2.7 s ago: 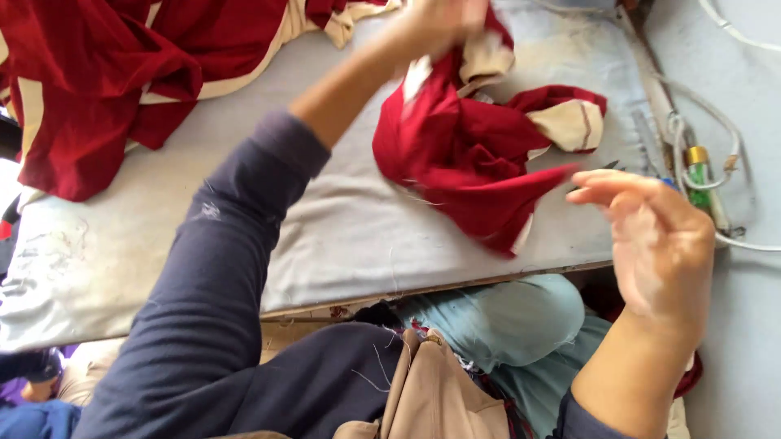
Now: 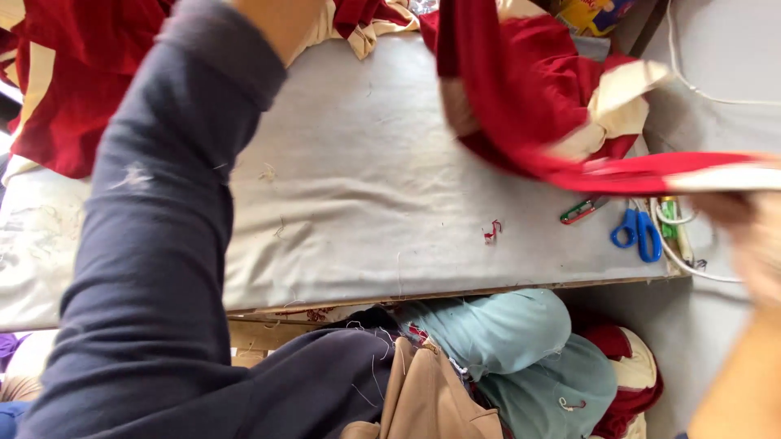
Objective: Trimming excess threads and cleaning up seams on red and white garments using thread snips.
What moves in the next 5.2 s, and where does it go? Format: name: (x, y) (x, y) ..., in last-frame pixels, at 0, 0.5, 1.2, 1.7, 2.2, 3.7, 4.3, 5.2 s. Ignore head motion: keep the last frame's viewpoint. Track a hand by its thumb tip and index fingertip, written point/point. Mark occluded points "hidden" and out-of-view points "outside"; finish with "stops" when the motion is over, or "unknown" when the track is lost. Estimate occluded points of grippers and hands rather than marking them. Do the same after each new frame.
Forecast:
red and white shirt: (543, 104) (544, 121) (541, 131) (530, 143) (526, 121) (524, 123) (523, 121) (519, 99)
red and green thread snips: (585, 209) (585, 209) (587, 219) (469, 279) (536, 235) (519, 294) (537, 243) (536, 161)
left hand: (377, 22)/(379, 13) (391, 85)/(397, 79) (487, 158)/(473, 162) (464, 152)/(465, 138) (496, 188)/(494, 181) (482, 145)/(490, 147) (484, 138)/(499, 147) (492, 148)/(493, 163)

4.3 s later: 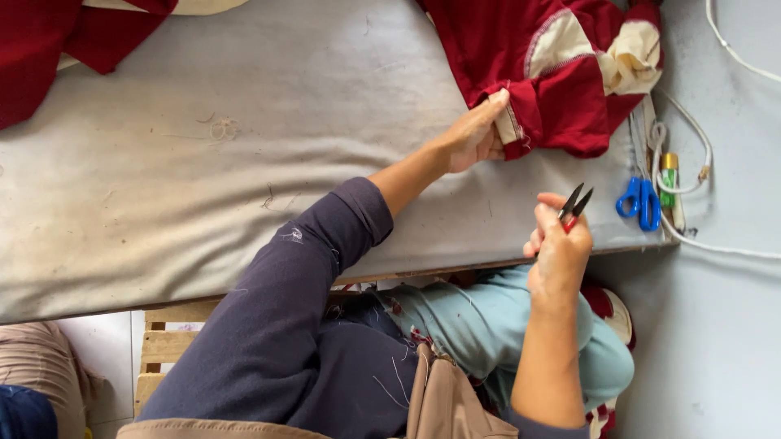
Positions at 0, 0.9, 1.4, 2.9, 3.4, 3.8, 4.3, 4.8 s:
red and white shirt: (549, 71) (552, 43) (549, 48) (548, 50) (549, 53) (549, 52) (551, 52) (547, 46)
red and green thread snips: (570, 213) (571, 127) (560, 130) (527, 148) (534, 151) (579, 143) (581, 124) (553, 139)
left hand: (505, 89)/(517, 100) (516, 101)/(514, 119) (503, 103)/(501, 122) (509, 100)/(516, 110) (514, 114)/(518, 125) (467, 78)/(477, 89) (466, 84)/(475, 93) (504, 106)/(506, 118)
right hand: (541, 205)/(542, 198) (542, 112)/(538, 117) (533, 115)/(533, 118) (518, 141)/(520, 146) (519, 137)/(527, 139) (554, 135)/(547, 143) (555, 114)/(558, 118) (523, 132)/(533, 130)

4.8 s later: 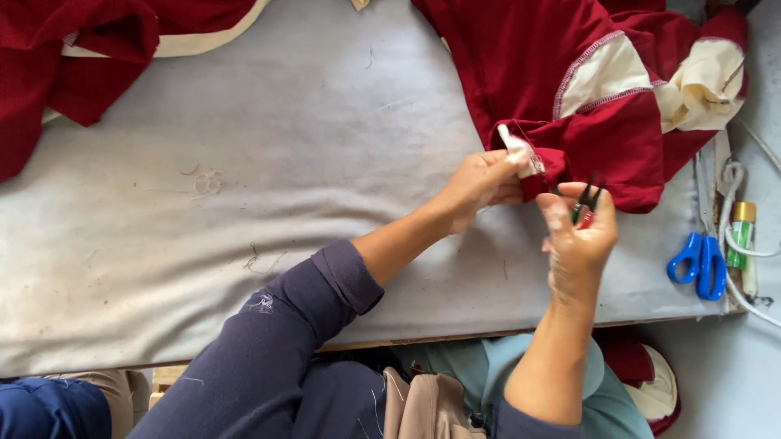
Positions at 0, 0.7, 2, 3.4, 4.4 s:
red and green thread snips: (586, 207) (578, 226) (564, 224) (574, 238) (578, 230)
left hand: (527, 160)/(531, 170) (541, 180)/(544, 168) (547, 181)/(553, 179) (533, 178)/(539, 180) (544, 201)/(543, 212)
right hand: (549, 196)/(562, 192) (560, 211)/(545, 215) (547, 211)/(557, 217) (546, 222)/(539, 232) (561, 212)/(562, 215)

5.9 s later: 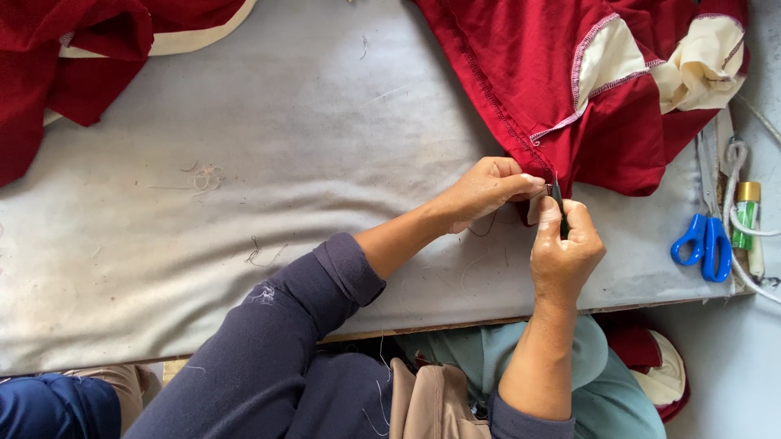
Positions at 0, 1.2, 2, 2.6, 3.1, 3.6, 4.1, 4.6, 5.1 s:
red and white shirt: (592, 79) (582, 82) (580, 81) (574, 82) stops
red and green thread snips: (558, 207) (574, 216) (592, 216) (514, 240) (556, 208) (565, 207) (567, 202) (565, 208) (588, 215)
left hand: (541, 183)/(531, 189) (536, 215)/(536, 209) (550, 202)/(544, 199) (527, 161)/(516, 182) (542, 187)/(545, 171) (537, 198)/(547, 184) (531, 203)/(541, 192) (526, 206)/(535, 197) (534, 207)/(536, 199)
right hand: (549, 197)/(550, 212) (556, 197)/(561, 207) (562, 202)/(559, 200) (491, 230)/(491, 227) (543, 200)/(547, 208) (552, 198)/(552, 212) (561, 200)/(552, 217) (551, 199)/(554, 214) (563, 199)/(567, 208)

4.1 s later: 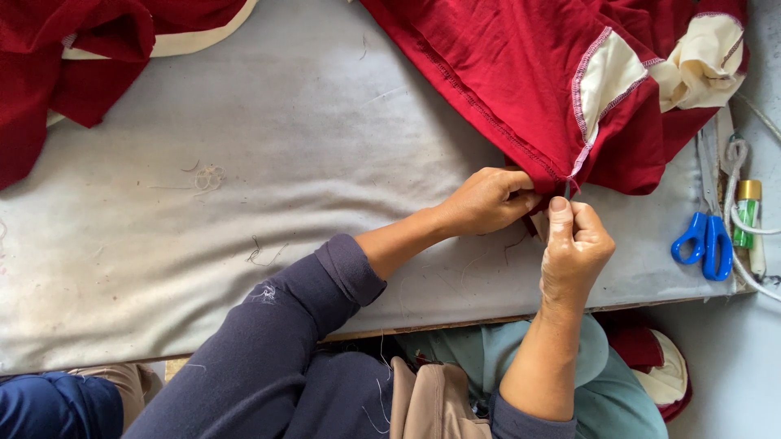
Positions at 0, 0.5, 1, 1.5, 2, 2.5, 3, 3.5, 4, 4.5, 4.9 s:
red and green thread snips: (567, 201) (565, 207) (589, 214) (561, 232) (580, 218) (559, 229) (512, 241) (562, 224) (572, 219) (570, 220) (591, 220)
left hand: (532, 202)/(542, 191) (527, 205)/(536, 196) (535, 206)/(537, 198) (540, 181)/(542, 191) (536, 184)/(536, 192) (534, 181)/(529, 197) (539, 180)/(543, 193) (539, 172)/(545, 183) (542, 192)/(545, 190) (522, 184)/(559, 150) (538, 195)/(544, 184)
right hand: (562, 199)/(553, 216) (552, 198)/(554, 212) (564, 198)/(568, 207) (540, 213)/(528, 237) (560, 204)/(556, 210) (530, 204)/(545, 198) (492, 224)/(493, 228) (549, 205)/(555, 207) (558, 210)/(556, 207) (556, 212)/(554, 210) (578, 210)/(573, 209)

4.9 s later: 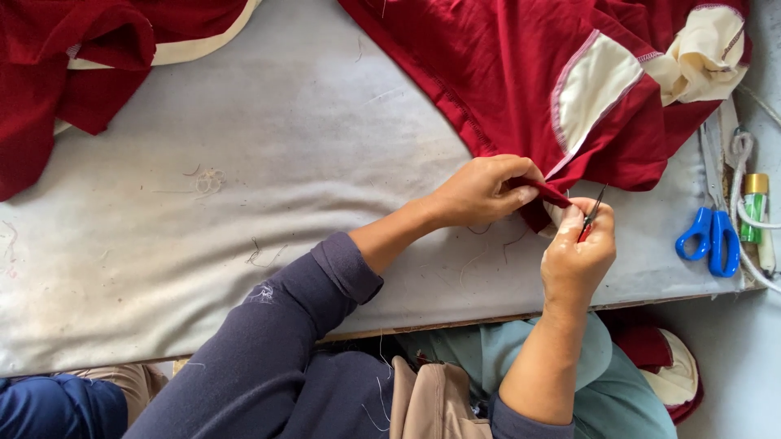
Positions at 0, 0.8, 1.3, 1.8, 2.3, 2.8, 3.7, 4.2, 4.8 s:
red and green thread snips: (591, 216) (572, 216) (551, 214) (555, 215) (522, 233) (560, 213) (549, 216) stops
left hand: (536, 192)/(542, 181) (538, 181)/(544, 183) (536, 181)/(547, 180) (533, 189)/(548, 176) (530, 186)/(537, 179) (527, 172)/(533, 170) stops
right hand: (578, 206)/(573, 205) (551, 198)/(560, 193) (537, 195)/(541, 195) (531, 213)/(529, 213) (501, 224)/(498, 231) (544, 203)/(557, 210) (536, 206)/(545, 213) stops

